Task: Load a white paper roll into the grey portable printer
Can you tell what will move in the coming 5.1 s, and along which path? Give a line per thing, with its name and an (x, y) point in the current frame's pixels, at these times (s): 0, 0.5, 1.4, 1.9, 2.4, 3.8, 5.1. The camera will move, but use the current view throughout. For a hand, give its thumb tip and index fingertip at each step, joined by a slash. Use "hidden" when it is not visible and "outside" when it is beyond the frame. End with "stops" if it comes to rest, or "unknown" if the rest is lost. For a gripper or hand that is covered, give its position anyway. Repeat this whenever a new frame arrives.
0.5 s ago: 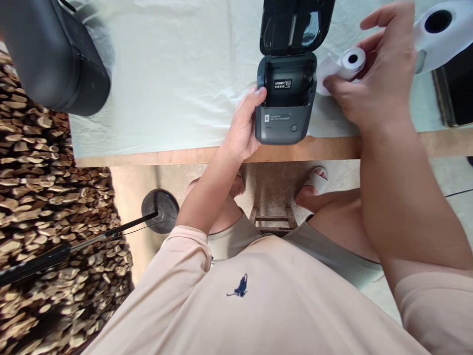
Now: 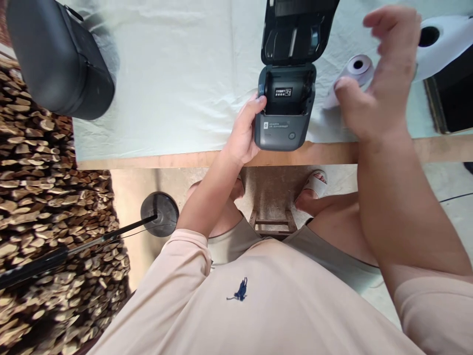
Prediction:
left hand: (265, 99)/(286, 99) (256, 91)/(281, 94) (266, 100)/(284, 98) (265, 102)/(278, 99) (265, 102)/(279, 99) (255, 101)/(268, 104) (260, 94)/(288, 99)
right hand: (342, 84)/(368, 20) (340, 92)/(326, 51) (355, 70)/(357, 26) (377, 54)/(374, 11) (372, 58)/(373, 13) (291, 115)/(296, 57) unknown

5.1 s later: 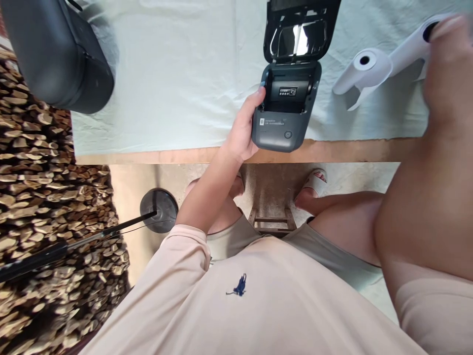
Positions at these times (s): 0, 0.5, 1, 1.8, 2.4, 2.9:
white paper roll with wide black core: (414, 48) hidden hidden (286, 93) (293, 106) (284, 117)
left hand: (264, 88)/(292, 94) (270, 89)/(294, 95) (277, 94)/(292, 88) (272, 88)/(292, 87) (288, 118)/(284, 78) (284, 117)/(271, 69)

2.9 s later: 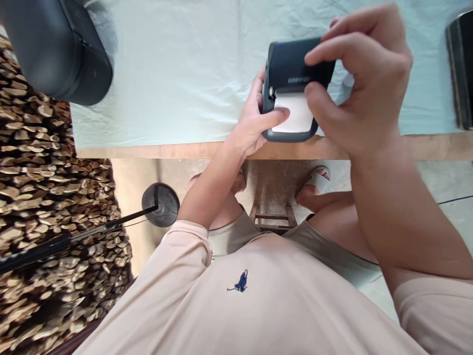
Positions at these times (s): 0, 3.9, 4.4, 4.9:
white paper roll with wide black core: (293, 108) hidden (444, 47) (444, 47)
left hand: (290, 110)/(277, 57) (280, 96)/(287, 84) (274, 88)/(289, 81) (261, 92)/(275, 94)

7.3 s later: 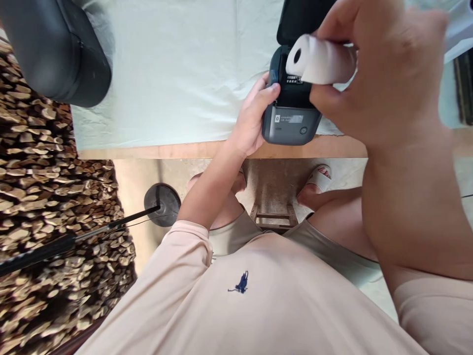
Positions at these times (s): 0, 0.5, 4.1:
grey portable printer: (293, 101) (292, 83) (298, 90)
white paper roll with narrow core: (321, 61) (292, 85) (390, 27)
left hand: (278, 85)/(292, 68) (268, 75)/(285, 76) (272, 80)/(296, 64)
right hand: (334, 88)/(333, 30) (299, 103)/(294, 89) (367, 58)/(392, 17)

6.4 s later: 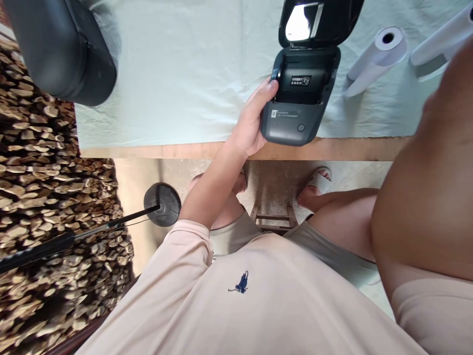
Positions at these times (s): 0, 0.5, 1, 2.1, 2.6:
grey portable printer: (300, 92) (303, 91) (299, 104) (310, 90) (297, 92)
white paper roll with wide black core: (443, 41) (372, 58) (321, 70) (308, 100) (286, 127)
left hand: (278, 83)/(302, 87) (280, 83)/(303, 80) (287, 89)/(299, 70) (297, 115)/(296, 72) (279, 88)/(300, 70)

